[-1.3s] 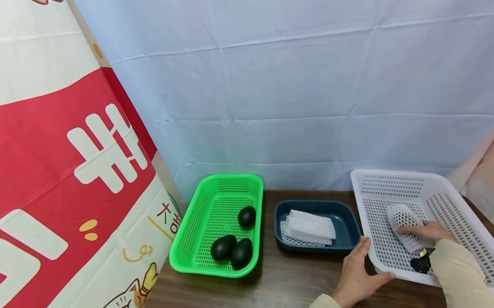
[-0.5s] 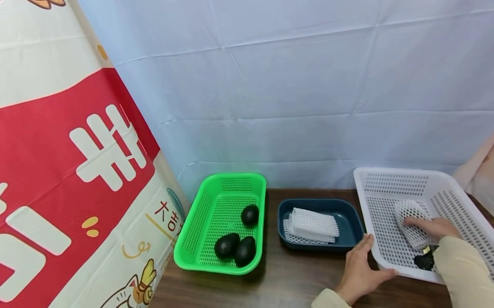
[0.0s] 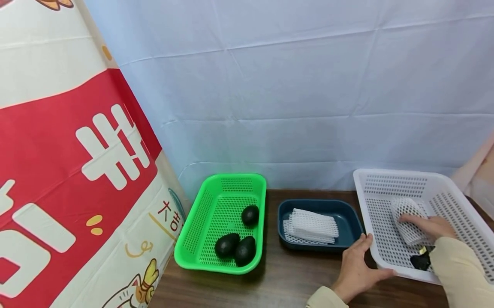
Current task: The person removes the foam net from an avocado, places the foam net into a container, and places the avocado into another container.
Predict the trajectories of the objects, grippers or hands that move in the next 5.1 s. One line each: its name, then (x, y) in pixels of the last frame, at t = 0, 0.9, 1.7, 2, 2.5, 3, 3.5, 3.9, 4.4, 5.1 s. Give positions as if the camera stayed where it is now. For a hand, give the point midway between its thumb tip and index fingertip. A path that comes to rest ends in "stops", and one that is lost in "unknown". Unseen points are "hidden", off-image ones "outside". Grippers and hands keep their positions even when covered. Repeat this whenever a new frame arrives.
white foam net: (408, 218) (407, 204) (407, 203) (400, 200) (386, 212) (377, 219) (367, 228) (359, 232) (357, 232) (353, 231)
dark avocado: (408, 216) (406, 202) (406, 201) (399, 200) (385, 212) (378, 219) (368, 228) (359, 232) (356, 232) (350, 230)
left hand: (387, 250) (373, 239) (365, 236) (363, 234) (361, 232) (358, 227) (358, 227) (358, 228) (353, 226) (346, 223)
right hand: (417, 221) (416, 204) (416, 202) (407, 204) (394, 214) (385, 222) (373, 231) (364, 234) (361, 231) (372, 229)

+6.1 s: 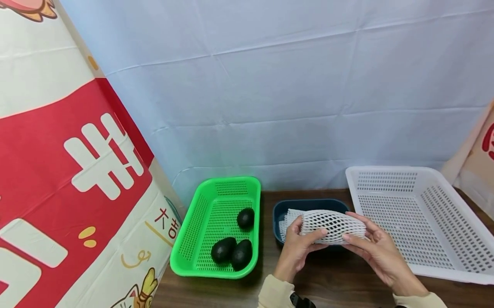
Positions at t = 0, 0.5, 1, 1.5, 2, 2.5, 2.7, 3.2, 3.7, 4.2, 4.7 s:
white foam net: (333, 228) (324, 231) (315, 236) (309, 245) (309, 258) (309, 273) (310, 277) (309, 285) (306, 287) stops
dark avocado: (330, 227) (321, 231) (313, 235) (308, 245) (306, 257) (307, 272) (308, 277) (306, 285) (305, 287) stops
left hand: (326, 222) (318, 227) (309, 230) (305, 240) (304, 254) (305, 268) (305, 272) (304, 280) (301, 284) (301, 284) (292, 277)
right hand: (350, 223) (343, 225) (335, 230) (330, 242) (329, 254) (328, 269) (328, 274) (326, 282) (324, 286) stops

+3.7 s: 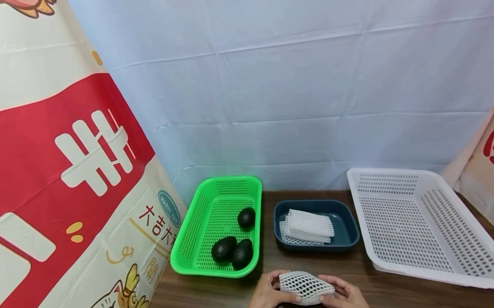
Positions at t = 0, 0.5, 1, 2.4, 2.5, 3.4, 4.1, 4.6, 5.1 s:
white foam net: (306, 287) (306, 289) (305, 289) (306, 290) (307, 290) (316, 288) (320, 259) (318, 234) (313, 223)
dark avocado: (304, 287) (304, 289) (302, 289) (299, 291) (298, 291) (291, 287) (278, 268) (249, 239) (232, 221)
left hand: (301, 284) (301, 284) (291, 277) (294, 285) (293, 285) (293, 284) (280, 265) (252, 238) (232, 222)
right hand: (323, 287) (324, 287) (322, 285) (322, 286) (324, 287) (334, 276) (338, 245) (341, 223) (340, 216)

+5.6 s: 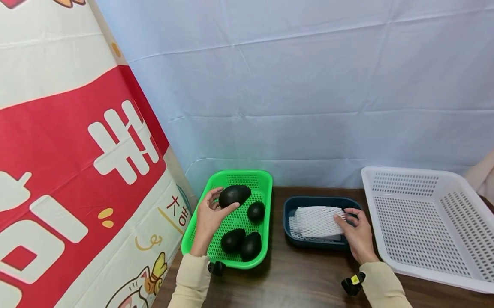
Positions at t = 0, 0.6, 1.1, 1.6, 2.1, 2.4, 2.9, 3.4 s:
white foam net: (320, 222) (318, 226) (313, 225) (309, 226) stops
dark avocado: (235, 196) (231, 186) (234, 196) (233, 207) (234, 212) stops
left hand: (236, 195) (234, 185) (237, 194) (238, 205) (239, 211) stops
right hand: (346, 211) (335, 212) (322, 214) (312, 222) (311, 227) (312, 229) (312, 230) (315, 222)

